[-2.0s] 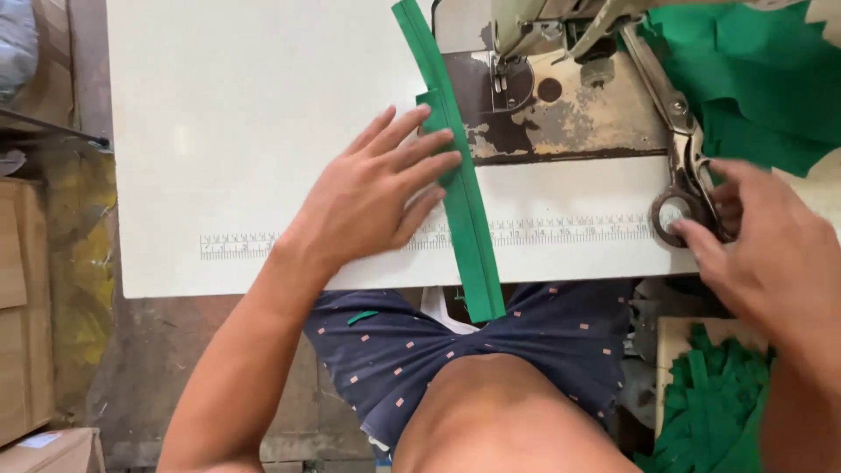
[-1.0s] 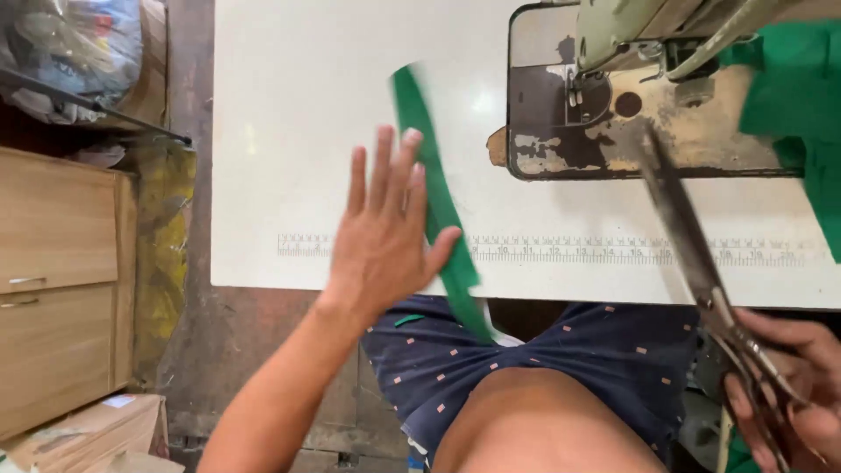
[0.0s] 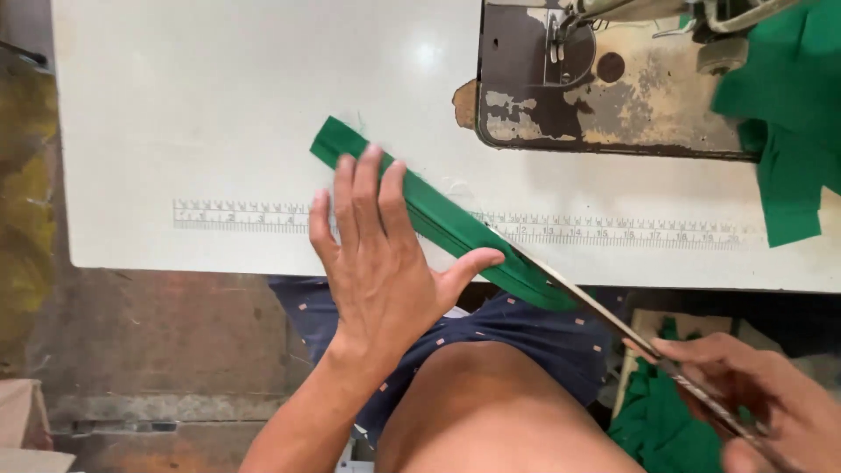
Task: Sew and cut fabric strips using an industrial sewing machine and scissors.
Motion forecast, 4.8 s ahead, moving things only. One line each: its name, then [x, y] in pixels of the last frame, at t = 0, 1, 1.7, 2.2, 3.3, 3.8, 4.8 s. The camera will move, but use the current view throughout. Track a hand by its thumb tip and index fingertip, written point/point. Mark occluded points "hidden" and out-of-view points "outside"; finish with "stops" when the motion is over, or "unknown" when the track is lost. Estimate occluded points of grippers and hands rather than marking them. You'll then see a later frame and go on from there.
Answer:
green zipper with sewn-on fabric: [440, 219] [404, 210] [420, 211] [254, 153] [536, 163] [532, 137] [532, 137]
large metal tailor's scissors: [647, 348] [605, 298] [541, 244] [767, 198] [828, 136] [806, 141] [806, 141]
green fabric strip: hidden hidden hidden hidden hidden [836, 24] [554, 275]
left hand: [507, 249]/[398, 168] [544, 269]/[356, 164] [548, 281]/[374, 172] [291, 114]/[305, 26] [474, 156]/[486, 67] [535, 248]/[541, 214] [570, 269]/[557, 195]
right hand: [708, 429]/[653, 343] [663, 370]/[637, 285] [567, 341]/[564, 248] [816, 247]/[761, 204] [736, 143]/[795, 102] [820, 36]/outside [594, 240]/[595, 224]

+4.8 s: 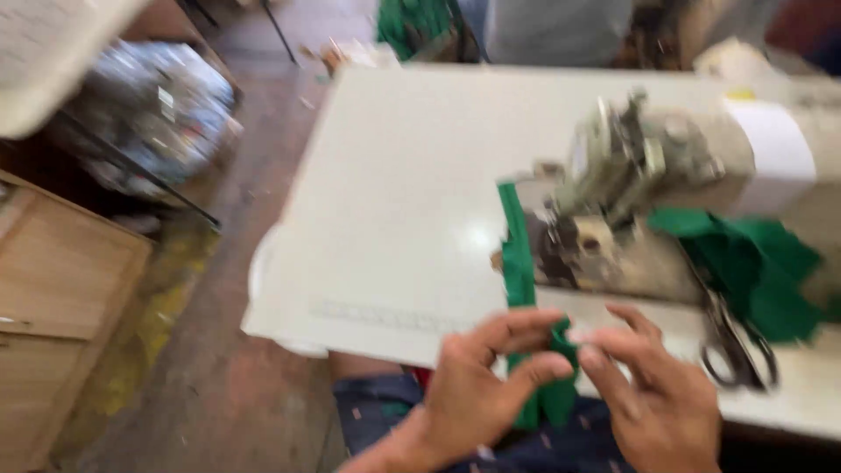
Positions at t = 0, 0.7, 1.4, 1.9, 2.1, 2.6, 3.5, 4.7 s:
green zipper with sewn-on fabric: [520, 286] [520, 286] [520, 286] [520, 286] [520, 286] [520, 286] [520, 340] [527, 355]
green fabric strip: [560, 374] [565, 369] [575, 372] [580, 374] [567, 347] [558, 329] [543, 374] [546, 377]
left hand: [566, 363]/[555, 316] [566, 344]/[568, 330] [580, 352]/[579, 339] [585, 352]/[578, 345] [569, 295]/[562, 300] [552, 243]/[543, 254] [539, 282]/[533, 284] [554, 319]/[536, 286]
right hand: [588, 354]/[588, 343] [574, 355]/[580, 331] [589, 350]/[595, 344] [588, 356]/[594, 350] [568, 372]/[560, 316] [544, 375]/[546, 372] [545, 419]/[537, 405] [539, 433]/[535, 399]

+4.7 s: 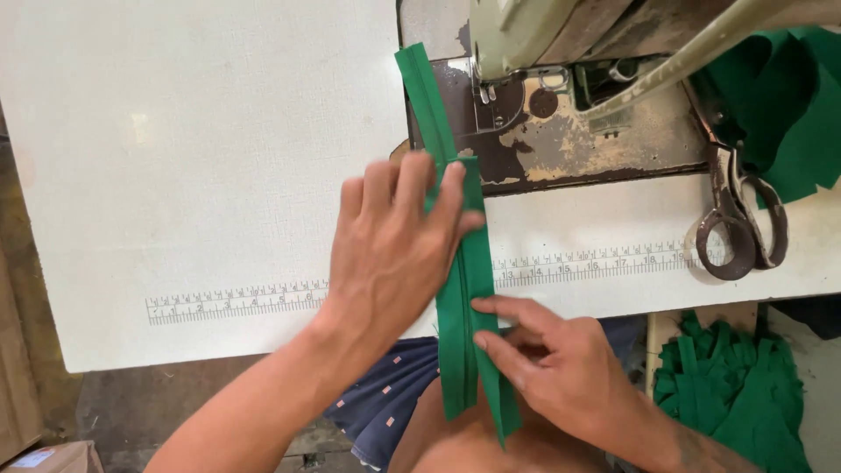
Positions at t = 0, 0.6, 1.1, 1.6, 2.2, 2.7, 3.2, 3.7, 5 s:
green zipper with sewn-on fabric: [453, 269] [458, 227] [463, 218] [464, 218] [483, 194] [488, 187] [488, 184] [486, 175] [485, 189]
green fabric strip: [482, 286] [489, 252] [491, 239] [488, 237] [506, 215] [507, 210] [505, 211] [502, 203] [517, 213]
left hand: [483, 213]/[451, 173] [480, 251]/[459, 177] [477, 251]/[461, 178] [464, 238]/[463, 176] [488, 203]/[483, 155] [489, 197]/[485, 148] [483, 196]/[479, 145] [481, 193]/[477, 141] [477, 191]/[487, 135]
right hand: [482, 346]/[475, 306] [479, 266]/[471, 186] [477, 264]/[474, 180] [477, 261]/[469, 179] [496, 220]/[487, 139] [502, 219]/[495, 131] [498, 219]/[496, 127] [495, 217]/[493, 123] [537, 78]/[533, 63]

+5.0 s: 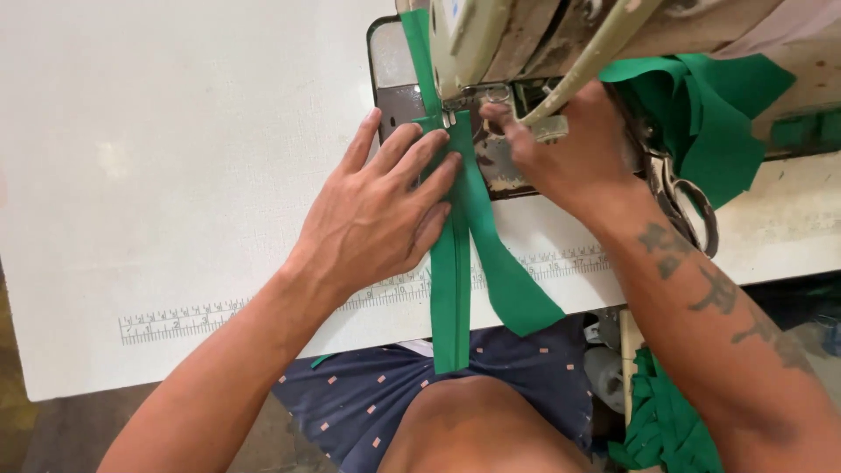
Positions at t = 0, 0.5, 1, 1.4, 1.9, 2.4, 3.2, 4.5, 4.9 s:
green zipper with sewn-on fabric: [455, 204] [453, 198] [454, 190] [453, 193] [448, 192] [443, 176] [445, 174] [433, 134] [425, 118]
green fabric strip: [484, 230] [484, 230] [484, 230] [484, 230] [485, 224] [476, 234] [480, 228] [459, 179] [461, 169]
left hand: [448, 207]/[454, 158] [447, 199]/[453, 151] [448, 197]/[453, 145] [445, 200]/[454, 148] [455, 218]/[451, 146] [463, 285]/[454, 227] [463, 279]/[470, 236] [450, 243]/[464, 179] [438, 217]/[453, 173]
right hand: [495, 108]/[492, 95] [580, 69]/[493, 106] [806, 150]/outside [787, 173]/[834, 123] [483, 277]/[519, 249] [478, 327]/[489, 329] [507, 288]/[525, 277] [467, 224]/[452, 175] [457, 318]/[492, 260]

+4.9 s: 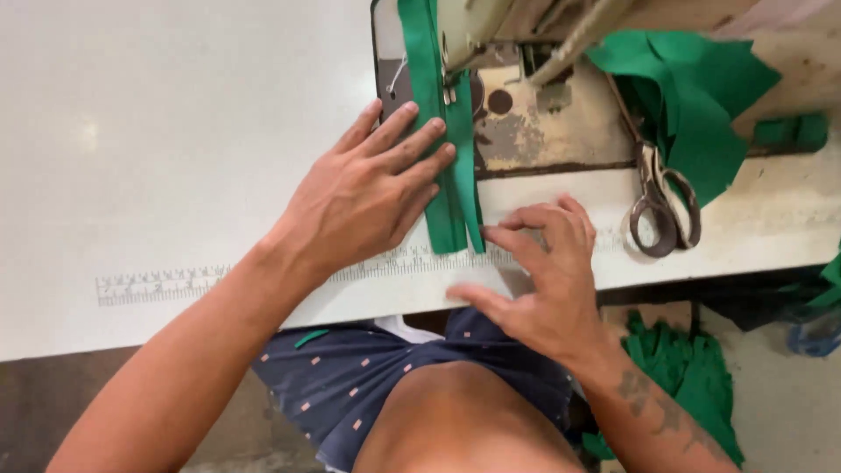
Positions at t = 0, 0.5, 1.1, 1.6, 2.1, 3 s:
green zipper with sewn-on fabric: [428, 89] [433, 91] [432, 94] [433, 95] [436, 96] [446, 68]
green fabric strip: [464, 138] [462, 133] [464, 134] [464, 133] [465, 131] [471, 78]
left hand: [436, 192]/[453, 148] [445, 217]/[447, 177] [448, 227]/[466, 186] [451, 227]/[468, 186] [453, 220]/[458, 188] [456, 190]/[465, 145]
right hand: [448, 294]/[487, 237] [470, 241]/[482, 244] [469, 246]/[484, 249] [513, 189]/[518, 169] [465, 222]/[460, 172] [484, 196]/[470, 165]

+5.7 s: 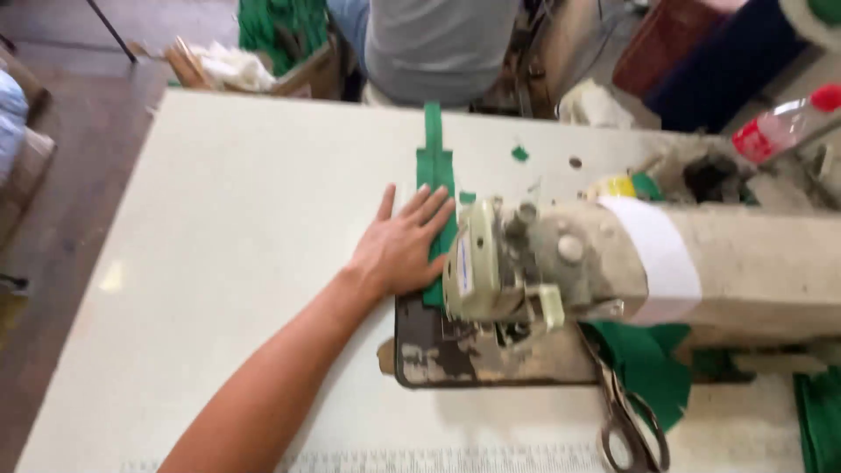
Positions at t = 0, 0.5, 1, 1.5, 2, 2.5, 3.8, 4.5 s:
green zipper with sewn-on fabric: [432, 181] [266, 197] [262, 372] [277, 374] [284, 376] [346, 310] [368, 298] [314, 313]
large metal tailor's scissors: [612, 388] [612, 388] [565, 364] [406, 348] [427, 349] [272, 387] [186, 345] [352, 426]
green fabric strip: [447, 217] [295, 206] [290, 347] [305, 348] [309, 350] [356, 287] [371, 278] [346, 294]
left hand: [446, 258]/[454, 199] [340, 226]/[286, 183] [435, 393]/[369, 310] [459, 393]/[385, 315] [466, 390]/[386, 315] [300, 380]/[288, 358] [329, 404]/[293, 352] [261, 388]/[277, 379]

